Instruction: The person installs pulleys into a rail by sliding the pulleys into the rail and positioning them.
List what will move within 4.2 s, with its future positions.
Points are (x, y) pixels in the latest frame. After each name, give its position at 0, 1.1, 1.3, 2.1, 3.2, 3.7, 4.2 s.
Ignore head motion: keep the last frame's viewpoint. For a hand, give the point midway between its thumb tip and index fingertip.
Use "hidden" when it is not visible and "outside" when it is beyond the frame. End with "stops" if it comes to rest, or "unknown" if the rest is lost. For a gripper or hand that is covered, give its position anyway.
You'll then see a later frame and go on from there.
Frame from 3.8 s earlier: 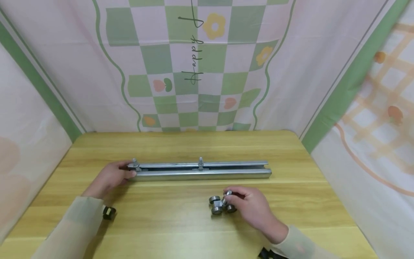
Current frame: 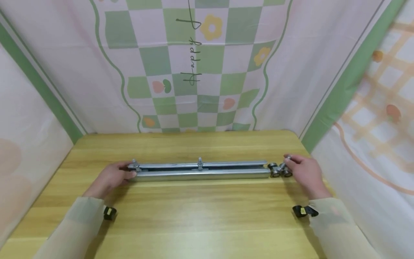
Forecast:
four-wheeled metal pulley with bolt: (280, 170) (275, 169) (275, 169) (269, 167) (264, 167) (263, 167) (260, 166)
right hand: (294, 157) (287, 157) (287, 156) (280, 157) (275, 157) (275, 157) (270, 158)

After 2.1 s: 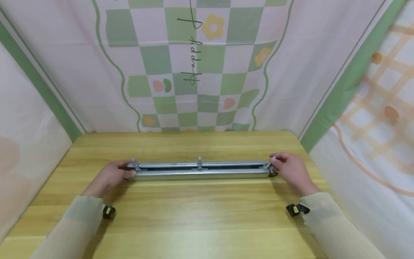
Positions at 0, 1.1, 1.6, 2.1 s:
four-wheeled metal pulley with bolt: (268, 168) (263, 167) (263, 167) (260, 166)
right hand: (279, 158) (275, 158) (274, 158) (270, 158)

